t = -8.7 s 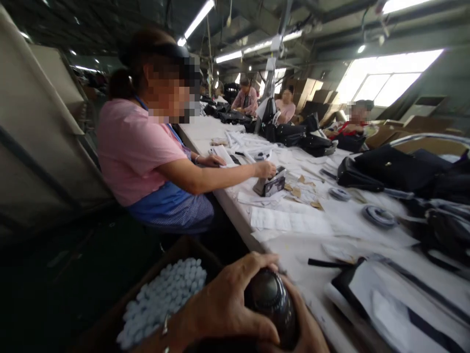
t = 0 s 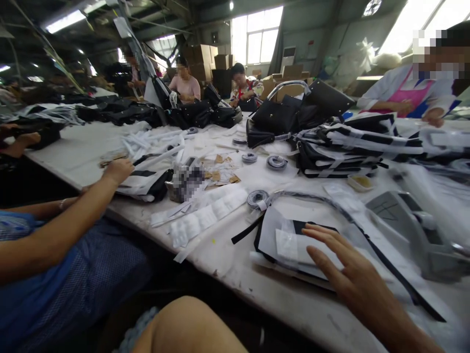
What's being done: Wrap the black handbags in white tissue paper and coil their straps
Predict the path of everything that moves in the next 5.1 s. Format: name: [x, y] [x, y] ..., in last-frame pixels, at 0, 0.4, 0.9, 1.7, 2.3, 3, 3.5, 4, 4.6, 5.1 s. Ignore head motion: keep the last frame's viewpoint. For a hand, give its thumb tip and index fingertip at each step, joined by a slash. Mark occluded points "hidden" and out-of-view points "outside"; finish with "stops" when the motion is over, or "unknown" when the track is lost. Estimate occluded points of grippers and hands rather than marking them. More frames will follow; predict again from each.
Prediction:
coiled strap wrapped in tissue: [258, 199] [258, 199] [255, 193] [282, 220] stops
right hand: [312, 247]/[303, 234] [287, 230]/[286, 216] [283, 233]/[285, 223] [289, 218]/[287, 211] [287, 214]/[280, 202] [360, 236]/[353, 226] [384, 274]/[371, 264] [299, 212]/[288, 193] [281, 211]/[278, 205] [281, 212]/[278, 205]

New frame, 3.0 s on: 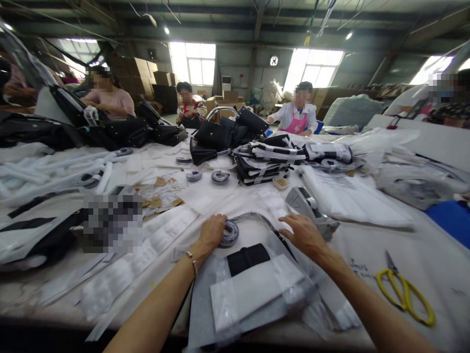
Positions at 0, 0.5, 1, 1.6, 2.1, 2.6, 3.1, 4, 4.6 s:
small brown paper tag: hidden hidden hidden hidden [109, 259] [168, 221] [235, 203] hidden hidden
left hand: [221, 225]/[226, 222] [224, 223]/[228, 221] [226, 222]/[228, 219] [211, 223]/[208, 214] [85, 271]/[99, 269] [165, 231]/[170, 241] [221, 211]/[220, 213] [227, 222]/[226, 217] [228, 212]/[225, 220]
right hand: [282, 229]/[278, 222] [298, 254]/[292, 249] [240, 222]/[230, 207] [228, 224]/[226, 219] [228, 225]/[226, 219] [219, 215]/[217, 205] [231, 210]/[230, 209] [234, 221]/[229, 224] [228, 220]/[218, 215]

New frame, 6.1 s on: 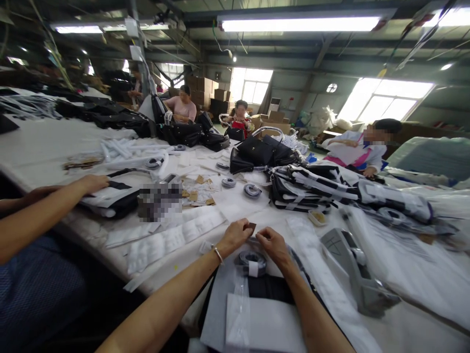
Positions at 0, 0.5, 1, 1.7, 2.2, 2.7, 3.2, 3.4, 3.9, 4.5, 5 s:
coiled strap wrapped in tissue: [252, 262] [251, 258] [248, 246] [252, 248] [254, 245] [254, 245] [249, 245] [250, 246] [250, 250] [250, 251] [252, 247]
small brown paper tag: [250, 228] [240, 216] [243, 215] [240, 217] [246, 216] [250, 221] [246, 220] [247, 221] [249, 225] stops
left hand: [252, 230]/[251, 234] [238, 213]/[239, 212] [241, 224]/[243, 223] [239, 225]/[241, 223] [250, 223]/[247, 226] [255, 225]/[251, 235] [250, 235]/[252, 234] [250, 235]/[252, 233] [253, 238]/[251, 238] [255, 228]/[249, 236] [253, 230]/[249, 235]
right hand: [258, 235]/[259, 239] [264, 265]/[250, 258] [256, 232]/[252, 235] [252, 238]/[248, 227] [254, 236]/[249, 232] [257, 235]/[255, 234] [260, 244]/[249, 238] [253, 241]/[249, 238] [257, 241]/[252, 243] [254, 238]/[251, 245] [256, 235]/[258, 237]

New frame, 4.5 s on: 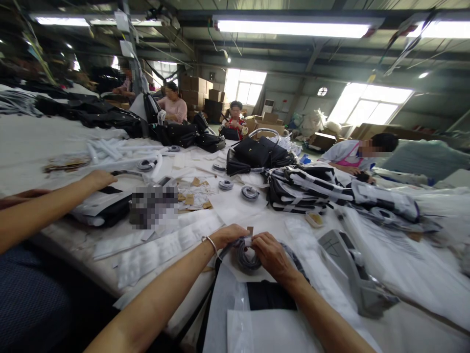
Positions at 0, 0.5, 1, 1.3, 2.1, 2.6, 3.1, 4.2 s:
left hand: [254, 233]/[248, 241] [252, 236]/[248, 241] [256, 244]/[253, 239] [255, 244]/[252, 239] [253, 245]/[253, 240] [253, 245]/[251, 241] [255, 247]/[252, 242] [259, 244]/[251, 239]
right hand: [254, 244]/[251, 251] [255, 240]/[258, 242] [254, 242]/[252, 235] [254, 240]/[254, 238] [254, 240]/[253, 240] [254, 242]/[254, 243] [260, 245]/[259, 242] [393, 285]/[390, 288]

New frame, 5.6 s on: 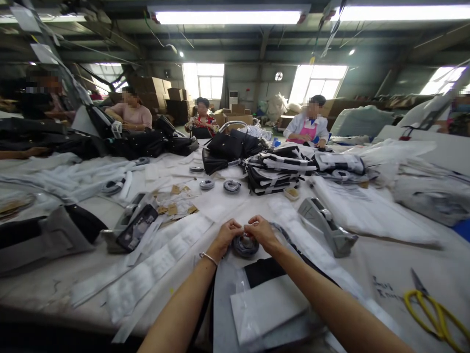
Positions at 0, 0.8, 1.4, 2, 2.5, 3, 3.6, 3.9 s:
left hand: [245, 232]/[239, 229] [245, 232]/[240, 229] [232, 228]/[233, 220] [222, 238]/[225, 235] [198, 276]/[201, 270] outside/[291, 303] [299, 341]/[297, 293] [301, 331]/[302, 307]
right hand: [244, 227]/[249, 223] [245, 234]/[242, 228] [252, 230]/[251, 216] [291, 286]/[286, 271] [340, 288]/[339, 280] outside [316, 333]/[294, 268] [310, 325]/[290, 273]

